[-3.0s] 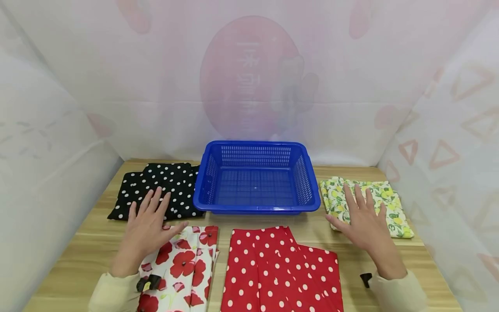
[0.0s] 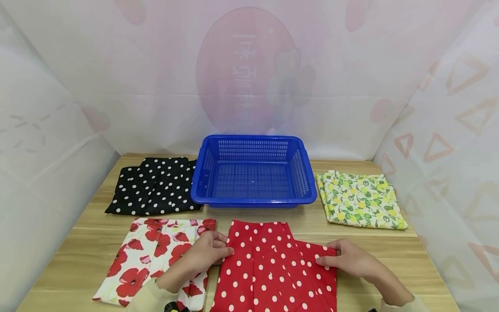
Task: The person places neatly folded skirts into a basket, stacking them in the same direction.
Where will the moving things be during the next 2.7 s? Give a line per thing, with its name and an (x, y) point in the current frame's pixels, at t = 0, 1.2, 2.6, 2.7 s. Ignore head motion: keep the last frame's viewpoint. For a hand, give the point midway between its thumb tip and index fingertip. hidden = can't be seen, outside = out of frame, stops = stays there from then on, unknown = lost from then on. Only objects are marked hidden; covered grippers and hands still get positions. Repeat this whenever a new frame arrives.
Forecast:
red skirt with white polka dots: (274, 272) (270, 272) (261, 211) (261, 209)
left hand: (226, 246) (221, 247) (201, 188) (203, 186)
right hand: (311, 260) (301, 258) (296, 192) (295, 190)

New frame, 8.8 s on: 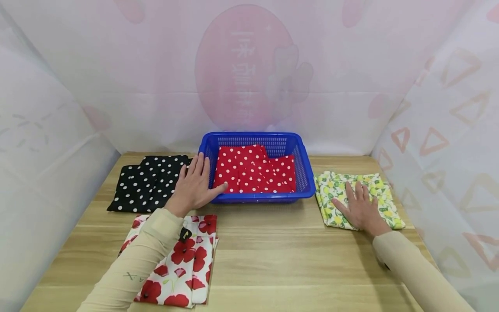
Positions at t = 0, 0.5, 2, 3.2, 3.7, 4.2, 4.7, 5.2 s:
yellow and green lemon-print skirt: (357, 203) (356, 209) (337, 236) hidden (302, 246) stops

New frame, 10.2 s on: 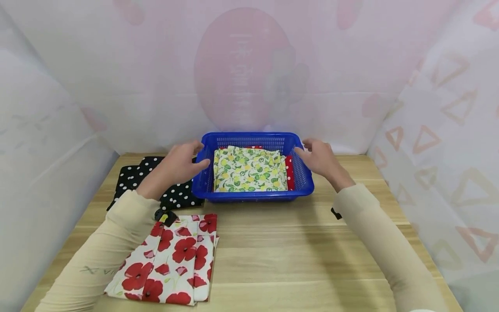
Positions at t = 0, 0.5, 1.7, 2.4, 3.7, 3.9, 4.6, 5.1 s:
white skirt with red poppies: (165, 257) (165, 257) (165, 257) (169, 259) (214, 254) (219, 253) (239, 248) (243, 248)
left hand: (200, 154) (178, 185) (147, 239) (152, 241) (194, 237) (199, 236) (218, 233) (218, 228)
right hand: (292, 145) (287, 163) (284, 168) (285, 169) unknown

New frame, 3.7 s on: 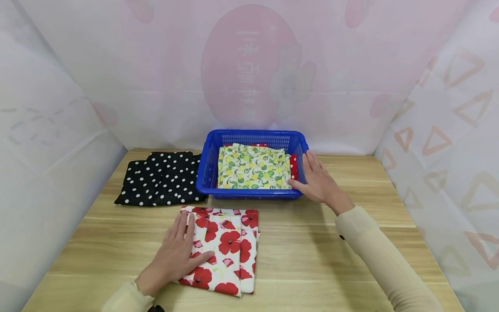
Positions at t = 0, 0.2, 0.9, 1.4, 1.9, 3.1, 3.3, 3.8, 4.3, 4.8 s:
white skirt with red poppies: (215, 250) (221, 249) (240, 245) (245, 244) (241, 244) (241, 244) (241, 244) (242, 246) (245, 255) (252, 230)
left hand: (197, 232) (202, 232) (221, 229) (220, 224) (193, 218) (204, 228) (205, 227) (208, 229) (211, 237) (212, 211)

